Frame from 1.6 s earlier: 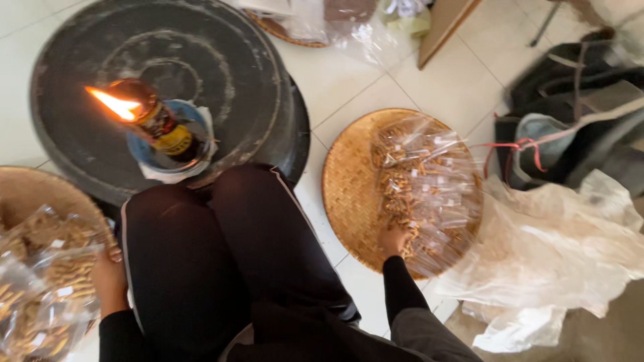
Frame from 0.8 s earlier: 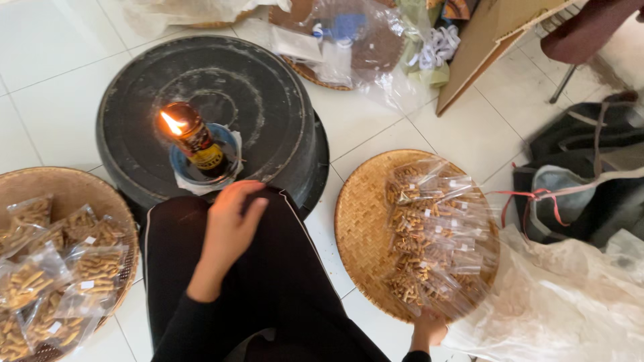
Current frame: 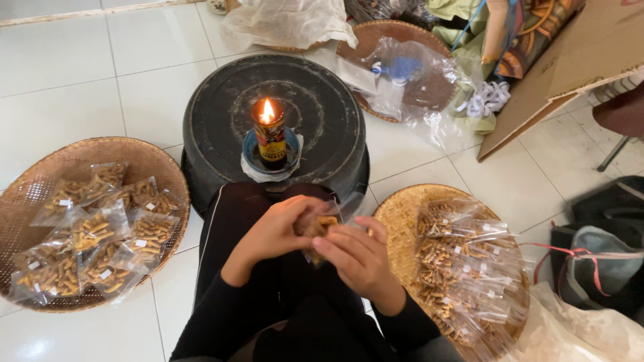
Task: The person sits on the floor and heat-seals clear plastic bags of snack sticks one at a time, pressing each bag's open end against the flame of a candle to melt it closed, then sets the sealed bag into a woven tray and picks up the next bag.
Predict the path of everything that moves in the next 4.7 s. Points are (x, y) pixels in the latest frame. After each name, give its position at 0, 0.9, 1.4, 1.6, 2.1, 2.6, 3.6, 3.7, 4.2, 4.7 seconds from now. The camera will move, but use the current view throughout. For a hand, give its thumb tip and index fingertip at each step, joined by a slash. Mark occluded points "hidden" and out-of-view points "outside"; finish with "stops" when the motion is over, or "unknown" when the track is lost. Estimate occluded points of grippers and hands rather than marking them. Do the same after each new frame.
clear plastic bag of snack sticks: (322, 231) (247, 265) (265, 255) (252, 251) (275, 233) (282, 233) (291, 239) (294, 244) (293, 249) (289, 246)
left hand: (320, 246)/(322, 203) (210, 265)/(245, 228) (269, 250)/(248, 208) (231, 245)/(237, 201) (265, 227)/(253, 203) (269, 229)/(266, 223) (266, 233)/(267, 226) (267, 240)/(269, 235) (277, 241)/(274, 221) (274, 229)/(271, 206)
right hand: (330, 243)/(323, 239) (285, 266)/(256, 238) (303, 254)/(281, 213) (296, 250)/(272, 211) (301, 246)/(274, 205) (310, 246)/(301, 220) (326, 221)/(332, 204) (328, 231)/(325, 225) (317, 231)/(314, 217) (311, 226)/(309, 203)

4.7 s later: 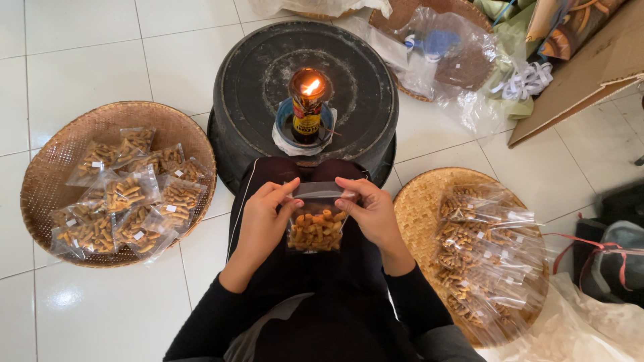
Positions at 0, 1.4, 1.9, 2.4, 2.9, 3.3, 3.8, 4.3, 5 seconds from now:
clear plastic bag of snack sticks: (315, 220) (313, 227) (314, 238) (317, 245) (318, 247) (321, 248) (327, 247) (322, 249) (315, 254)
left hand: (300, 203)/(299, 180) (314, 196)/(311, 186) (313, 196)/(313, 198) (317, 205)/(316, 205) (317, 204)/(314, 206) (321, 208)/(318, 209) (327, 208)/(325, 206) (321, 209)/(319, 209) (308, 220)/(306, 209)
right hand: (337, 202)/(336, 179) (333, 196)/(329, 193) (325, 202)/(327, 202) (323, 206)/(325, 207) (324, 206)/(326, 209) (327, 211)/(327, 208) (333, 208)/(336, 210) (326, 211)/(328, 211) (318, 215)/(319, 217)

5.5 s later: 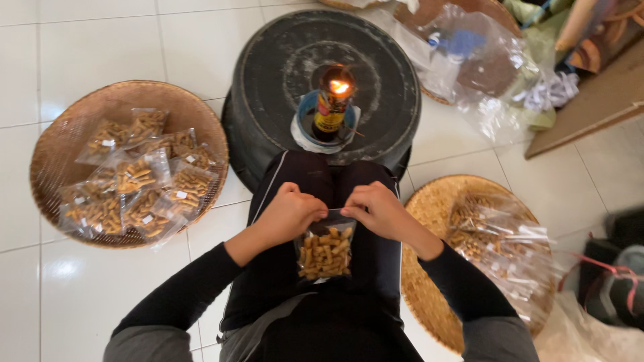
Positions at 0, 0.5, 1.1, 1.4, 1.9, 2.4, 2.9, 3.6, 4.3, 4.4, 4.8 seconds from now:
clear plastic bag of snack sticks: (325, 247) (338, 247) (344, 250) (342, 253) (342, 253) (339, 245) (324, 189) (311, 162) stops
left hand: (322, 218)/(322, 216) (338, 212)/(339, 211) (318, 216)/(317, 218) (346, 229)/(343, 218) (344, 222)/(340, 225) (343, 211)/(340, 212) (318, 146)/(316, 149) (306, 109)/(301, 114) (306, 110)/(303, 109) stops
right hand: (343, 212)/(352, 212) (344, 213)/(346, 212) (349, 215)/(350, 216) (348, 216)/(348, 219) (360, 216)/(363, 217) (373, 200)/(362, 207) (345, 146)/(340, 145) (332, 115)/(330, 112) (339, 118)/(333, 116) (339, 117)/(334, 115) (343, 118)/(341, 114)

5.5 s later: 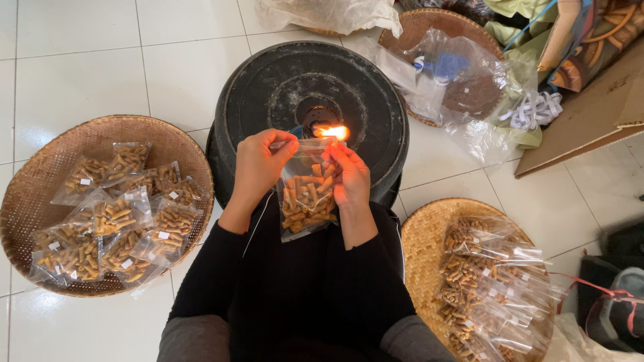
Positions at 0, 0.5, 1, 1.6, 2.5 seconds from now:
clear plastic bag of snack sticks: (307, 192) (303, 196) (310, 193) (318, 190) (332, 189)
left hand: (295, 142)/(293, 138) (286, 145)/(283, 140) (292, 147)/(285, 132) (299, 146)/(291, 133) (307, 147)/(294, 134)
right hand: (336, 148)/(334, 144) (330, 150)/(326, 146) (338, 148)/(338, 145) (349, 148)/(350, 144) (365, 149)/(365, 146)

